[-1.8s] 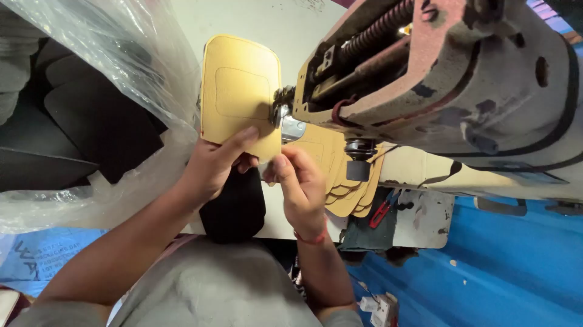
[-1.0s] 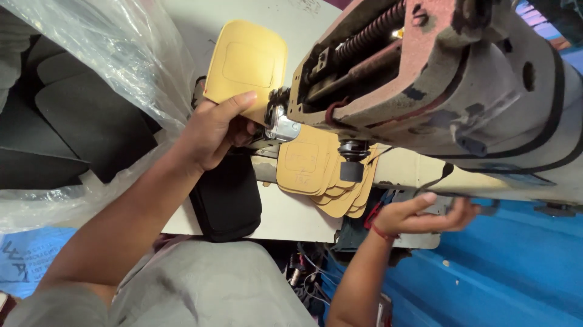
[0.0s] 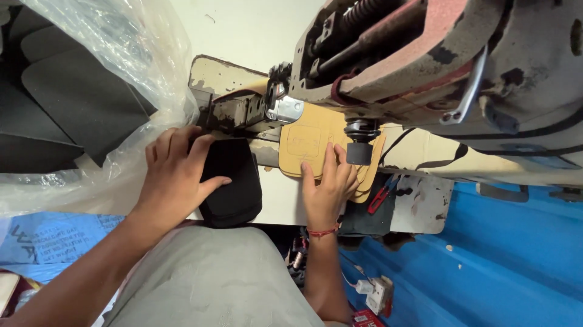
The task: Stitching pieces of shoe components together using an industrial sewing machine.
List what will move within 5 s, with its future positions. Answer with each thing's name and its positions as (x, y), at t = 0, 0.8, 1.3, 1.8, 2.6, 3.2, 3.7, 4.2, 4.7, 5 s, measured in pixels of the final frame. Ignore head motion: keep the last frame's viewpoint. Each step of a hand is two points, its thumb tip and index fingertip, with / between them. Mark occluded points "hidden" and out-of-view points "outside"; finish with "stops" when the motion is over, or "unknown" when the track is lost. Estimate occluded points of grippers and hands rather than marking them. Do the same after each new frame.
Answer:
tan shoe panel with handwriting: (303, 147) (287, 163) (312, 181) (274, 200) (207, 207) (186, 202) (177, 170) (202, 139) (202, 134) (178, 138)
black fabric panel: (230, 180) (253, 219) (232, 193) (235, 193) hidden hidden hidden hidden hidden hidden
left hand: (224, 182)/(210, 139) (247, 211)/(247, 202) (229, 175)/(234, 162) (231, 170)/(238, 157) (194, 155)/(232, 154) (220, 167)/(230, 152) (223, 131)/(223, 113) (221, 114)/(219, 95) (221, 101)/(230, 82) (217, 136)/(221, 103)
right hand: (302, 167)/(330, 146) (301, 168)/(302, 154) (354, 173)/(351, 159) (291, 189)/(287, 186) (264, 199)/(268, 193) (266, 193)/(270, 186) (266, 162)/(260, 166) (453, 190)/(485, 192) (436, 186)/(439, 176) (263, 181)/(252, 179)

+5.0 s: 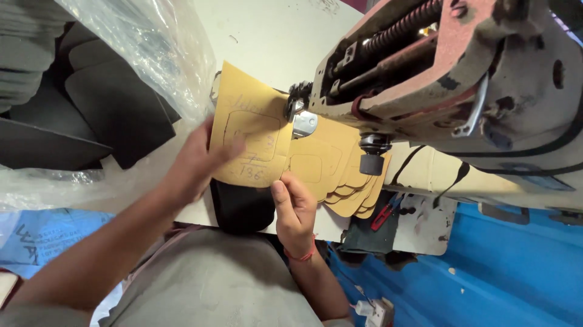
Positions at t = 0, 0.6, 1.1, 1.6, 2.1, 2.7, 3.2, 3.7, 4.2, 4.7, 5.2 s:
tan shoe panel with handwriting: (251, 129) (251, 126) (255, 97) (253, 74) (235, 95) (228, 113) (232, 114) (235, 101) (238, 122) (241, 133) (250, 140)
left hand: (240, 140)/(244, 110) (240, 152)/(250, 129) (253, 125)/(260, 111) (257, 100)/(261, 90) (232, 108)/(255, 108) (234, 127)/(245, 115) (239, 126)/(256, 128) (242, 114)/(254, 120) (219, 149)/(235, 149) (238, 196)/(246, 197) (243, 155)/(223, 119)
right hand: (277, 186)/(266, 183) (277, 178)/(262, 183) (286, 153)/(273, 162) (254, 194)/(245, 193) (252, 195)/(245, 192) (249, 194)/(244, 190) (249, 193)/(244, 189) (249, 191)/(244, 188) (248, 191)/(244, 189) (258, 184)/(260, 182) (269, 195)/(262, 193)

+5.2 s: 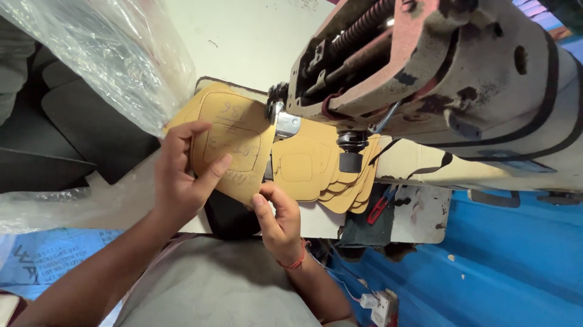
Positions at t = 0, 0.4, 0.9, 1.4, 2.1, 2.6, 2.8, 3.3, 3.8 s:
tan shoe panel with handwriting: (233, 145) (233, 138) (238, 99) (238, 63) (193, 101) (212, 164) (214, 168) (225, 165) (226, 157)
black fabric panel: hidden hidden hidden hidden (184, 107) (214, 166) (215, 171) (227, 169) (228, 160)
left hand: (227, 161)/(204, 126) (225, 157)/(213, 131) (235, 129)/(220, 99) (236, 92)/(220, 61) (191, 85)/(184, 77) (207, 161)/(202, 162) (212, 166)/(204, 169) (222, 172)/(218, 167) (224, 160)/(220, 155)
right hand: (257, 198)/(251, 197) (260, 196)/(252, 198) (270, 163)/(260, 165) (464, 189)/(481, 190) (461, 196)/(479, 187) (452, 189)/(475, 179) (429, 198)/(442, 190) (258, 197)/(252, 194) (259, 196)/(248, 190)

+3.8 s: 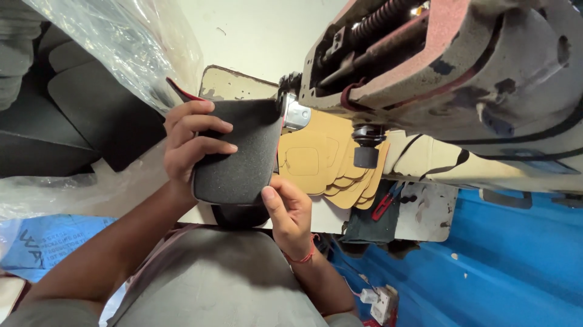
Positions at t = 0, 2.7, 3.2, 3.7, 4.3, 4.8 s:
tan shoe panel with handwriting: (235, 150) (249, 59) (230, 91) stops
black fabric panel: (237, 153) (204, 98) (218, 121) stops
left hand: (235, 153)/(231, 147) (242, 51)/(242, 45) (266, 168)/(259, 168) outside outside unknown

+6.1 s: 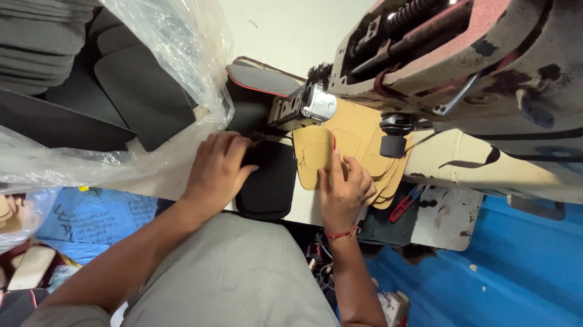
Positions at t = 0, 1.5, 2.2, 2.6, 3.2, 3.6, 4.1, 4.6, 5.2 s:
plain tan shoe panel: (314, 156) (317, 188) (277, 175) (271, 172) (267, 153) (268, 129) (270, 120) (273, 115) (271, 108)
left hand: (252, 171)/(246, 141) (264, 166)/(268, 146) (257, 161)/(277, 150) (234, 144)/(267, 145) (253, 138)/(263, 119) (255, 109)/(259, 92) (259, 101)/(264, 88) (264, 94)/(272, 77) (258, 129)/(270, 113)
right hand: (321, 173)/(336, 153) (341, 186)/(319, 175) (298, 192)/(301, 184) (295, 190)/(302, 176) (302, 167)/(295, 171) (304, 145)/(291, 148) (475, 190)/(506, 192) (329, 180)/(318, 165) (291, 168)/(285, 167)

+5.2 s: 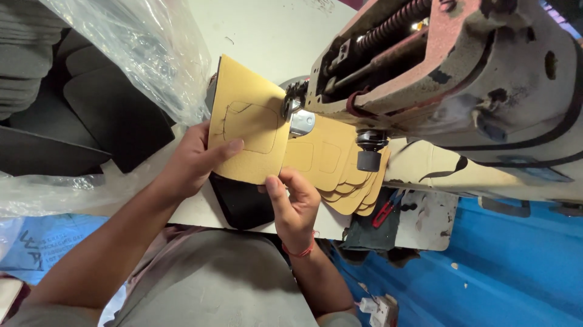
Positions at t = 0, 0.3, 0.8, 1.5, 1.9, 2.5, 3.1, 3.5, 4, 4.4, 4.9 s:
plain tan shoe panel: (250, 124) (249, 118) (253, 90) (237, 90) (225, 117) (227, 120) (234, 103) (236, 109) (238, 133) (245, 145) (251, 145)
left hand: (238, 146)/(249, 128) (240, 134)/(255, 122) (251, 105)/(260, 95) (242, 99)/(240, 90) (231, 129)/(237, 117) (255, 134)/(254, 117) (228, 115)/(242, 115) (213, 127)/(225, 127) (226, 169)/(243, 168) (251, 196)/(257, 204) (242, 161)/(225, 129)
right hand: (272, 181)/(266, 181) (276, 171)/(265, 173) (285, 145)/(272, 146) (255, 192)/(250, 188) (253, 194)/(250, 190) (251, 193)/(249, 189) (254, 191)/(251, 187) (245, 198)/(244, 193) (257, 193)/(253, 191) (265, 189)/(263, 188) (272, 191)/(271, 197)

